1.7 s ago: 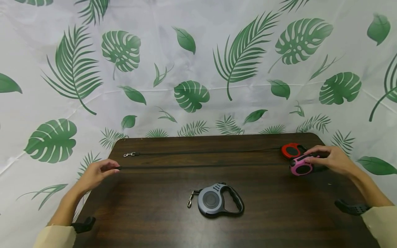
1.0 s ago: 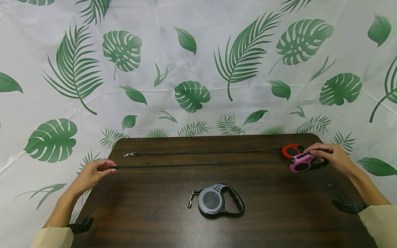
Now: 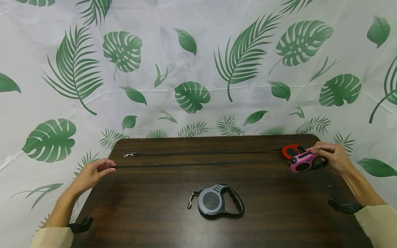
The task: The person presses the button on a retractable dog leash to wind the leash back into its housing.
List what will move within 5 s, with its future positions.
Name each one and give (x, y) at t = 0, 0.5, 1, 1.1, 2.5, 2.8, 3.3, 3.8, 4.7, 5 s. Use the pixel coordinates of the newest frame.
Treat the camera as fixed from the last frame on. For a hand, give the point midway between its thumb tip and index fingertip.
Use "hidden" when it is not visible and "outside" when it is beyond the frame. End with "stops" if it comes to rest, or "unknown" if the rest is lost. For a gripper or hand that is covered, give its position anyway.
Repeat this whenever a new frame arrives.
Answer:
pink retractable dog leash: (305, 163) (305, 161) (304, 161) (304, 161) (302, 158) (301, 159) (300, 159) stops

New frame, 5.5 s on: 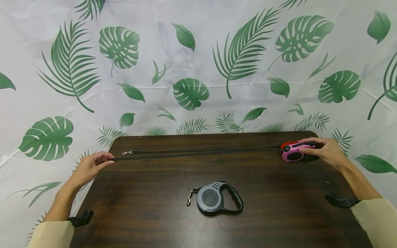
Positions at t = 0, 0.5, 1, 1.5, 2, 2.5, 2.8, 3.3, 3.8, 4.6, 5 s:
pink retractable dog leash: (296, 153) (292, 154) (287, 154) (282, 154) (278, 154) (274, 154) (269, 154) (263, 153) (258, 153) (250, 153) (247, 154)
left hand: (115, 161) (120, 159) (124, 159) (129, 157) (132, 156) (137, 154) (141, 153) (149, 152) (155, 151) (161, 150) (165, 150)
right hand: (301, 146) (298, 147) (291, 148) (287, 148) (284, 147) (279, 148) (275, 148) (269, 147) (263, 147) (255, 147) (252, 147)

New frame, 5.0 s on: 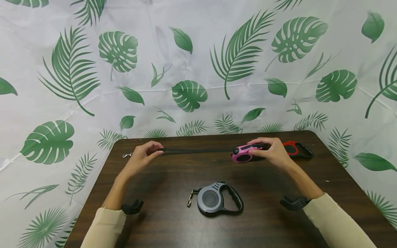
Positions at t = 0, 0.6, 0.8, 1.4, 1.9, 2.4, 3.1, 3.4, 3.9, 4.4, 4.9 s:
pink retractable dog leash: (246, 154) (241, 154) (239, 154) (234, 154) (232, 155) (229, 155) (223, 156) (221, 156) (218, 156) stops
left hand: (164, 151) (168, 150) (170, 150) (175, 151) (179, 152) (183, 153) (188, 154) (191, 155) (196, 156) (201, 157) (201, 158)
right hand: (251, 147) (246, 147) (245, 148) (239, 148) (237, 149) (233, 149) (227, 151) (225, 151) (222, 151) (219, 151) (218, 151)

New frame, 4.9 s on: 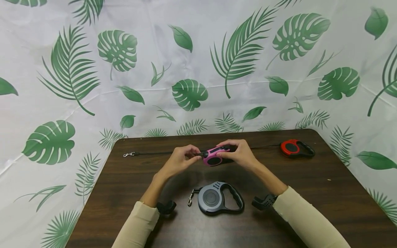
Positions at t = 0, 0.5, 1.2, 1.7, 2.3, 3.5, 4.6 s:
pink retractable dog leash: (215, 156) (215, 157) (213, 161) (211, 165) (210, 167) stops
left hand: (202, 157) (204, 158) (207, 159) (205, 162) (204, 164) (200, 163) (161, 152)
right hand: (219, 150) (218, 150) (216, 152) (216, 156) (216, 159) (219, 157) (260, 145)

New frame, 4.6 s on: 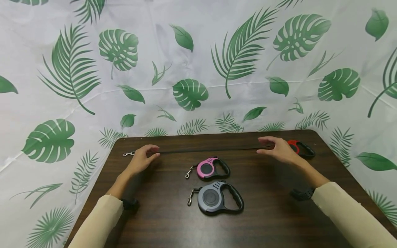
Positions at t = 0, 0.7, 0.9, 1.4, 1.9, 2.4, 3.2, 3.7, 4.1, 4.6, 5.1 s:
left hand: (161, 151) (146, 151) (142, 151) (140, 153) (138, 154) (138, 154) (136, 155) (133, 154) (130, 153) (128, 152) (126, 152)
right hand: (260, 145) (286, 140) (290, 142) (293, 143) (293, 144) (292, 144) (295, 144) (297, 145) (299, 147) (301, 147) (302, 145)

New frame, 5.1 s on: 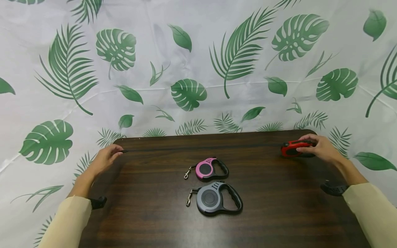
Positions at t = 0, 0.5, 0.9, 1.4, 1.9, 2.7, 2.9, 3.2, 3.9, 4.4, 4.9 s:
red retractable dog leash: (297, 148) (296, 147) (297, 147) (297, 147) (298, 146) (296, 146) (296, 146) (292, 146) (286, 145) (283, 145) (279, 146)
right hand: (300, 144) (303, 139) (306, 138) (305, 138) (305, 138) (303, 139) (302, 139) (299, 138) (293, 138) (289, 138) (286, 139)

